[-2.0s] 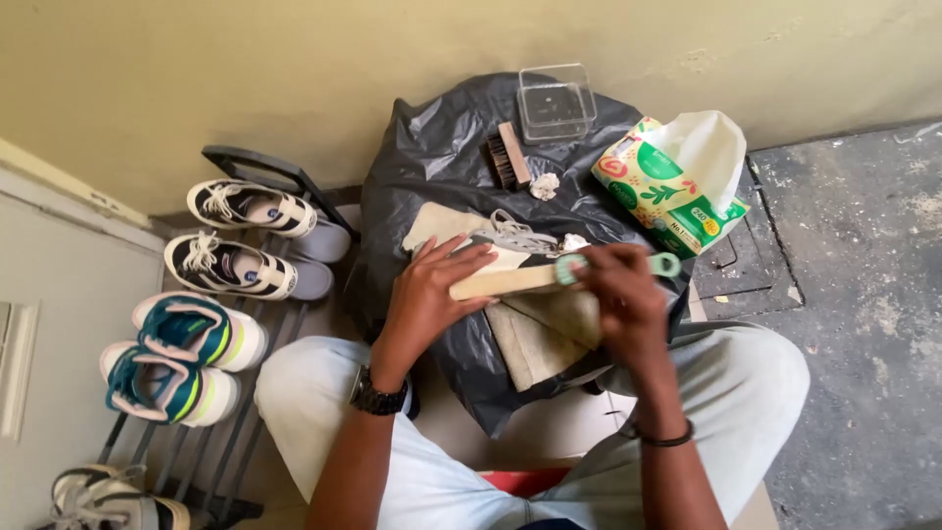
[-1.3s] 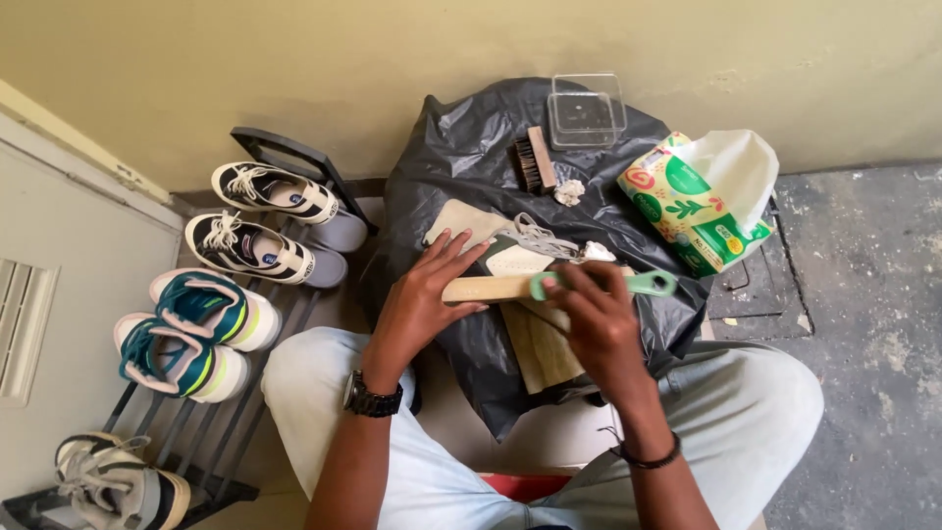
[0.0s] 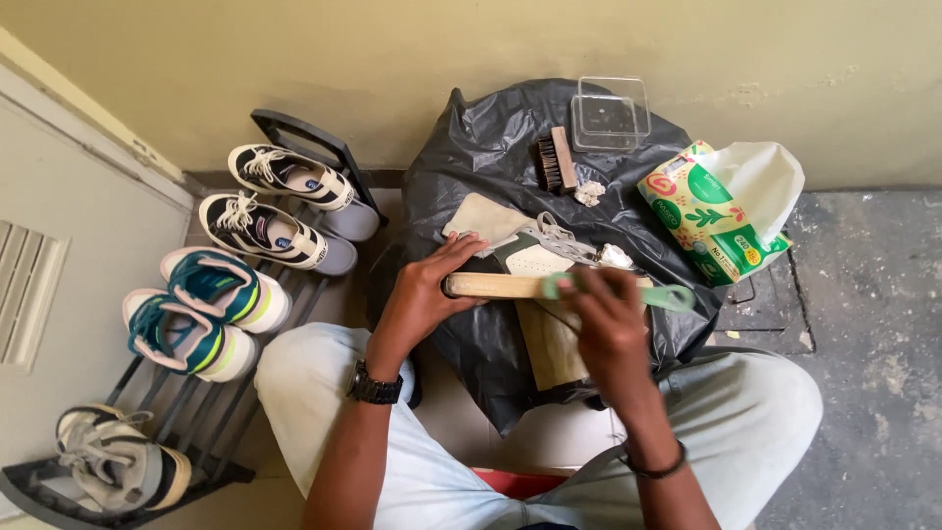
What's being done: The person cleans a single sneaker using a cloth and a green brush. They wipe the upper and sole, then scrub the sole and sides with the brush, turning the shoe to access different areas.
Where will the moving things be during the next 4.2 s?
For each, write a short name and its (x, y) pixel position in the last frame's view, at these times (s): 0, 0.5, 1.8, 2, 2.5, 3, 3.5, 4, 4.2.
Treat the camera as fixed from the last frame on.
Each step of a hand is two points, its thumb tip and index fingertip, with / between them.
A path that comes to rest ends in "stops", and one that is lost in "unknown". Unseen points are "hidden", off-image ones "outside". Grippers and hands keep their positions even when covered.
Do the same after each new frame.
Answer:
green plastic brush: (618, 291) (562, 289) (622, 279) stops
crumpled white tissue: (615, 258) (615, 258) (616, 252) (613, 236) (528, 264) (444, 291) (460, 294) (478, 297) (506, 303)
left hand: (485, 303)/(490, 240) (485, 301)/(490, 239) (484, 303)/(487, 238) (483, 301)/(485, 237) (481, 300)/(481, 241) (473, 290)/(478, 242) (454, 289)/(474, 243) (468, 300)/(476, 242) (469, 302)/(476, 238)
right hand: (574, 296)/(561, 292) (520, 296)/(498, 292) (628, 249)/(616, 240) (620, 238)/(618, 217) (501, 294)/(489, 297) (466, 292)/(457, 286) (444, 289)/(443, 282) (500, 296)/(490, 284) (531, 298)/(525, 291)

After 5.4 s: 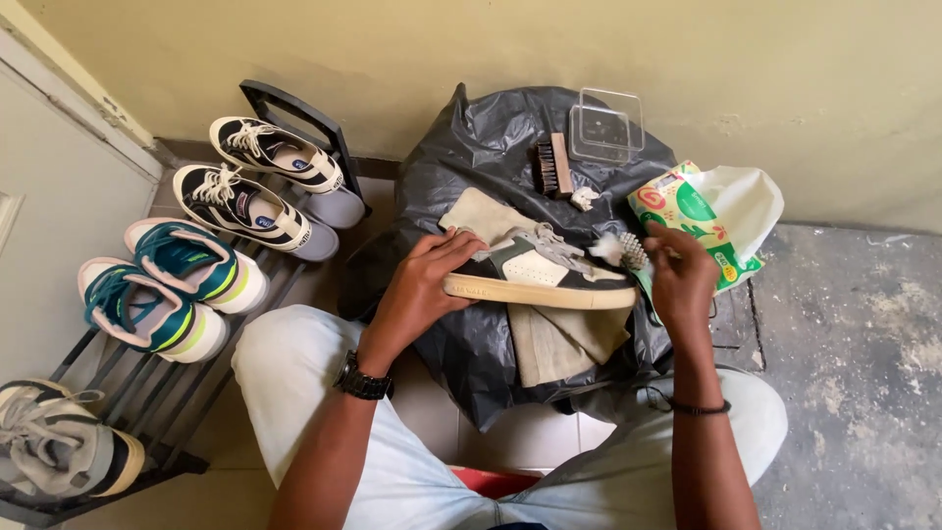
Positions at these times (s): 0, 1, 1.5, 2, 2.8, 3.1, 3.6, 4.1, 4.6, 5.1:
grey, black and white sneaker with cream sole: (539, 272) (484, 214) (514, 231) (508, 234) (511, 228) (513, 225) (503, 243) (547, 254) (555, 268) (566, 263)
beige cloth: (559, 333) (595, 292) (581, 290) (547, 288) (535, 286) (525, 293) (540, 291) (551, 321) (565, 310) (548, 318)
left hand: (480, 302)/(486, 236) (431, 261)/(407, 211) (464, 273)/(451, 215) (463, 277)/(455, 220) (459, 276)/(459, 218) (465, 281)/(454, 212) (502, 287)/(479, 224) (482, 290)/(546, 255) (548, 308)/(563, 258) (512, 299)/(565, 261)
right hand: (655, 243)/(653, 226) (708, 258)/(732, 240) (660, 256)/(657, 252) (557, 260)/(555, 250) (482, 283)/(478, 283) (456, 295)/(452, 290) (540, 320)/(528, 318) (545, 379)/(541, 371) (580, 346)/(566, 356) (541, 368)/(534, 360)

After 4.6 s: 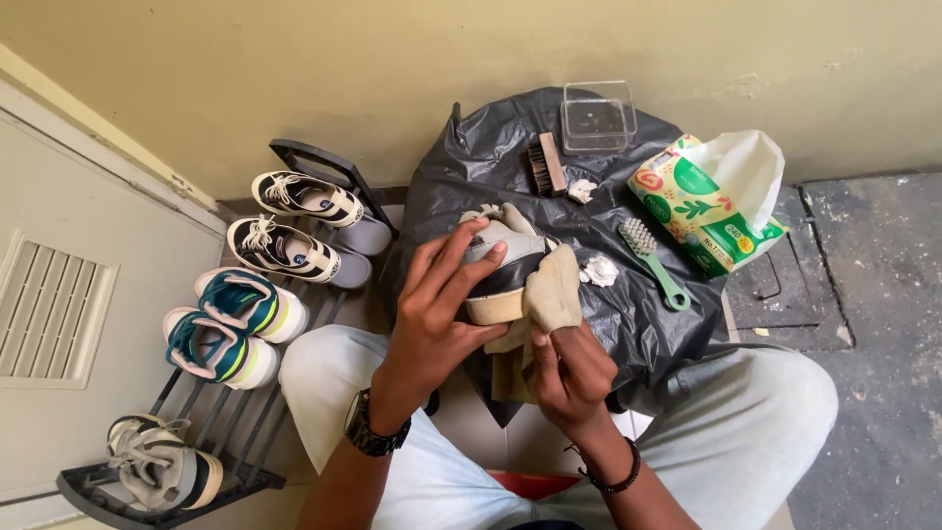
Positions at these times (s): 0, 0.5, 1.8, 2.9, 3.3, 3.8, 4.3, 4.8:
grey, black and white sneaker with cream sole: (505, 262) (515, 256) (517, 260) (512, 252) (527, 246) (539, 246) (549, 241) (573, 259)
beige cloth: (545, 302) (529, 310) (569, 314) (547, 324) (558, 312) (566, 298) (533, 303) (542, 338)
left hand: (511, 301)/(501, 252) (473, 296)/(508, 254) (534, 294)/(506, 239) (531, 289)/(490, 245) (522, 302)/(511, 243) (530, 292)/(532, 241) (516, 274)/(539, 236) (554, 292)/(578, 261)
right hand: (543, 334)/(538, 346) (503, 358)/(497, 352) (614, 296)/(594, 290) (558, 300)/(565, 333) (588, 309)/(585, 346) (563, 324)/(548, 311) (533, 333)/(528, 306) (571, 365)/(557, 337)

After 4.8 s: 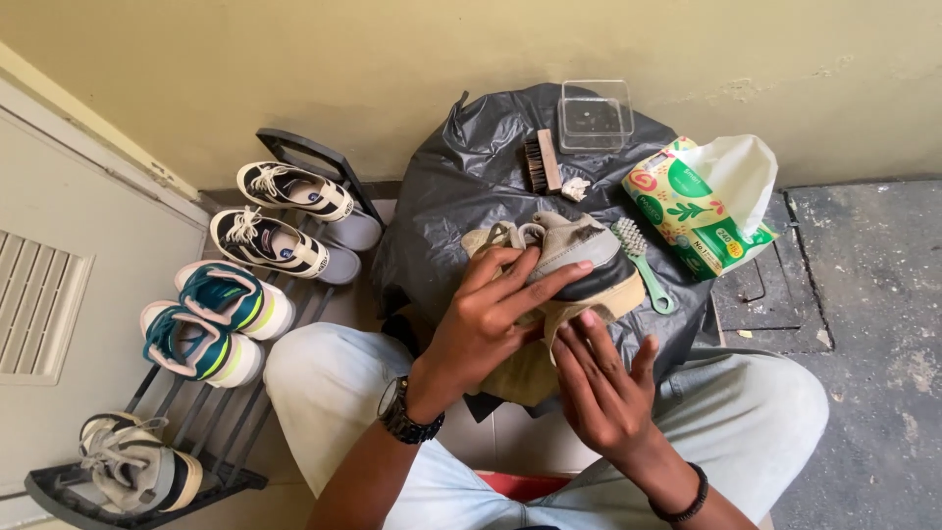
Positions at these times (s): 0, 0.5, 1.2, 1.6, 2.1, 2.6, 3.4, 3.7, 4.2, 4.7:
grey, black and white sneaker with cream sole: (574, 262) (516, 248) (548, 277) (538, 271) (521, 280) (520, 282) (522, 248) (519, 215) (496, 241) (499, 244)
green plastic brush: (643, 265) (643, 265) (643, 265) (643, 265) (643, 265) (643, 265) (644, 257) (642, 258) (680, 179) (624, 183)
left hand: (553, 295)/(580, 265) (506, 299)/(489, 243) (523, 322)/(534, 309) (537, 326)/(566, 314) (488, 333)/(525, 319) (559, 311)/(519, 285) (489, 270)/(480, 274) (469, 195)/(488, 206) (457, 210)/(449, 236) (463, 213)/(470, 227)
right hand: (568, 370)/(554, 340) (642, 301)/(631, 292) (592, 230)/(575, 222) (584, 252)/(567, 245) (541, 297)/(547, 264) (539, 300)/(548, 277) (650, 278)/(671, 277) (648, 275)/(659, 271) (703, 200)/(683, 174) (620, 192)/(622, 150)

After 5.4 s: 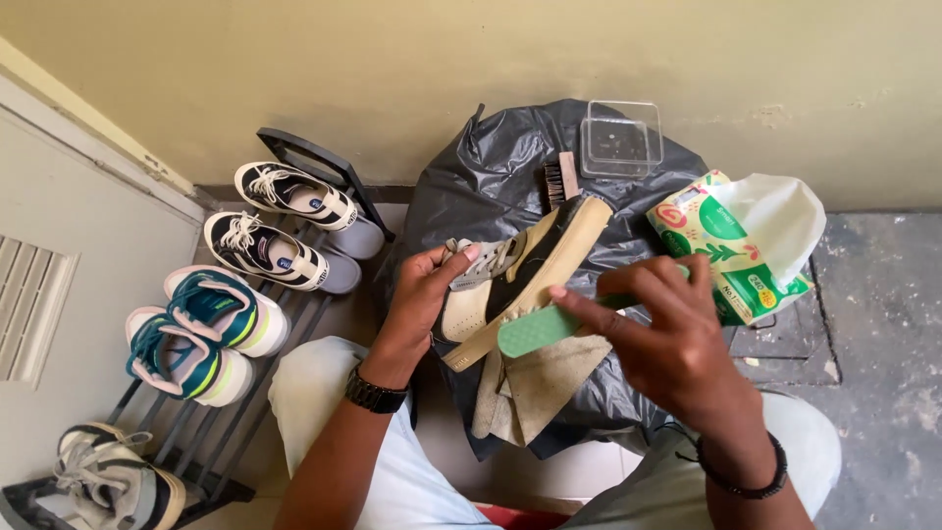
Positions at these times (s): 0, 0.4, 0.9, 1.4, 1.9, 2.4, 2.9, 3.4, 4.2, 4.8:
green plastic brush: (581, 312) (593, 293) (577, 308) (588, 303) (606, 293) (627, 266) (652, 250) (662, 231) (587, 304) (625, 259)
left hand: (476, 250)/(471, 272) (478, 258)/(487, 258) (479, 257)/(473, 273) (475, 256)/(472, 271) (475, 253)/(476, 263) (479, 259)/(471, 274) (480, 260)/(481, 266) (476, 263)/(467, 279) (470, 254)/(465, 273) (467, 252)/(463, 270)
right hand: (598, 297)/(559, 288) (619, 282)/(593, 269) (605, 291)/(550, 281) (603, 292)/(562, 282) (619, 291)/(591, 269) (635, 269)/(627, 249) (658, 252)/(656, 227) (657, 244)/(670, 204) (599, 296)/(577, 278) (627, 257)/(625, 227)

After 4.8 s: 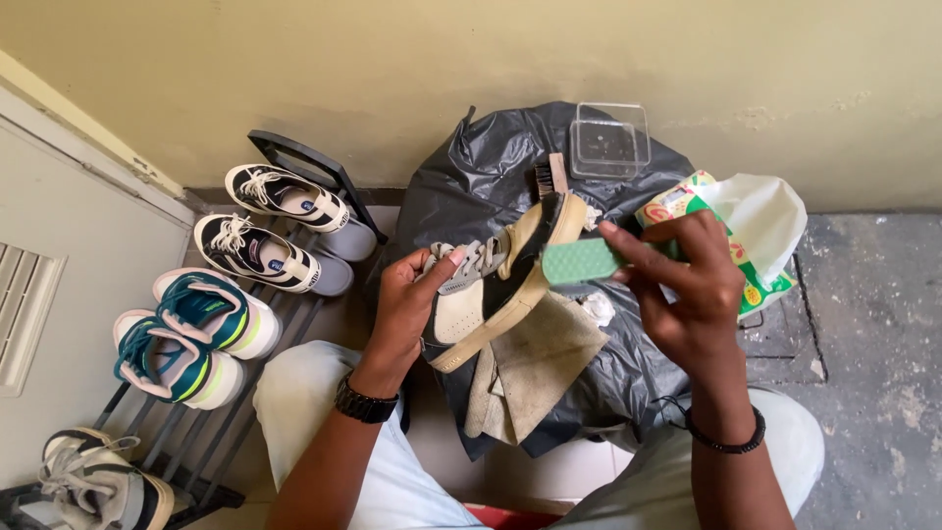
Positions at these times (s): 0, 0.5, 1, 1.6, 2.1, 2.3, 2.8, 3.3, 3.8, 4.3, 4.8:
green plastic brush: (612, 258) (590, 280) (572, 296) (598, 269) (606, 273) (621, 258) (591, 279) (557, 297) (538, 311) (531, 316) (568, 306)
left hand: (460, 253)/(455, 271) (460, 245)/(448, 271) (467, 246)/(453, 269) (465, 255)/(445, 279) (466, 258)/(412, 282) (465, 258)/(430, 284) (461, 254)/(428, 284) (455, 250)/(436, 276) (453, 250)/(438, 274) (447, 245)/(435, 270) (458, 251)/(419, 283)
right hand: (615, 257)/(613, 227) (602, 276)/(582, 267) (604, 277)/(566, 277) (625, 254)/(601, 241) (625, 264)/(608, 248) (634, 254)/(625, 225) (597, 272)/(588, 251) (594, 270)/(548, 274) (586, 291)/(524, 287) (569, 300)/(505, 293) (599, 282)/(553, 273)

